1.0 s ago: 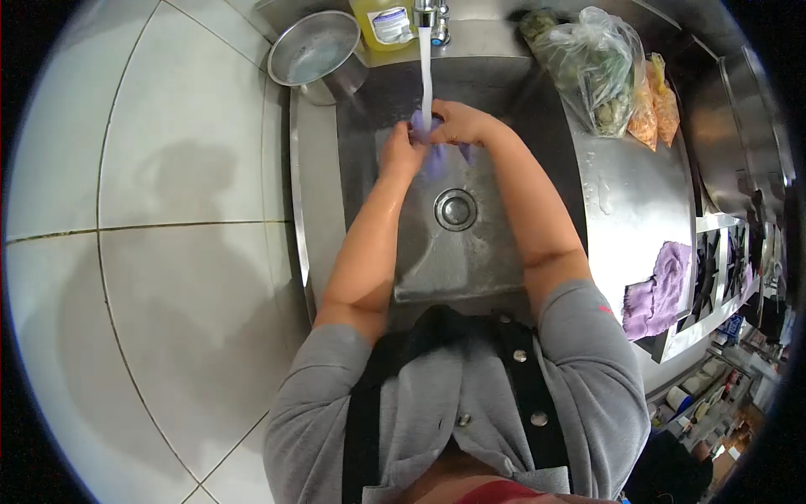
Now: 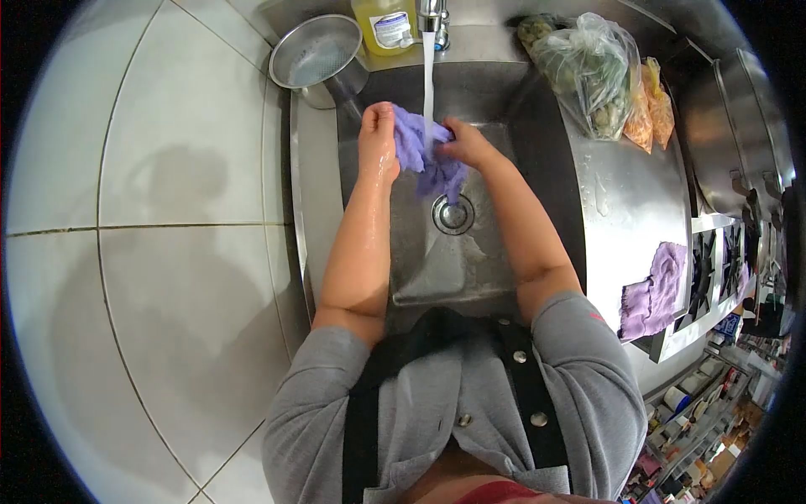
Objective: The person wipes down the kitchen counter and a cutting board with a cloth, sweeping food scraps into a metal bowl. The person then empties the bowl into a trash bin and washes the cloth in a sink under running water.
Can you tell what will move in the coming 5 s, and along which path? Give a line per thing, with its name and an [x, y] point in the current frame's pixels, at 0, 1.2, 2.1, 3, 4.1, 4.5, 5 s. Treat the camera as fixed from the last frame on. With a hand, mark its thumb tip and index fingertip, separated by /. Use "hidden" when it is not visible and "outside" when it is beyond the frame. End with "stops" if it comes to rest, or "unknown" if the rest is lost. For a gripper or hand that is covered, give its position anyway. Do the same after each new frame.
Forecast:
blue-violet cleaning cloth: [426, 154] [429, 150] [442, 186] [365, 155] [412, 108] [516, 124] [523, 241]
left hand: [397, 107]/[397, 104] [398, 110]/[411, 119] [436, 145]/[450, 153] [329, 148]/[317, 129] [351, 243]/[311, 211] [345, 200]/[308, 170] [344, 200]/[306, 174]
right hand: [440, 147]/[439, 130] [443, 141]/[441, 130] [437, 112]/[439, 121] [351, 168]/[356, 168] [437, 69]/[427, 64] [523, 113]/[523, 114] [544, 264]/[541, 254]

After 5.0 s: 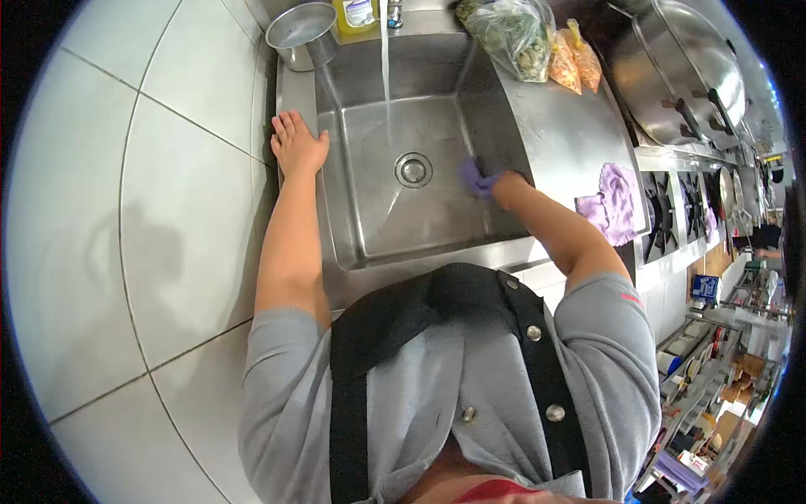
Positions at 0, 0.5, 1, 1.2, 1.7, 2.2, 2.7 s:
blue-violet cleaning cloth: [477, 179] [455, 237] [388, 139] [382, 91] [382, 85] [416, 85] [396, 128]
left hand: [319, 131]/[290, 111] [340, 223]/[307, 195] [375, 136]/[365, 131] [394, 92]/[388, 84] [383, 58]/[378, 57] [374, 54]/[385, 65] [393, 80]/[399, 84]
right hand: [499, 196]/[496, 189] [454, 244]/[449, 240] [392, 117]/[384, 120] [378, 78]/[372, 83] [378, 47]/[380, 42] [375, 68]/[371, 70] [388, 75]/[391, 81]

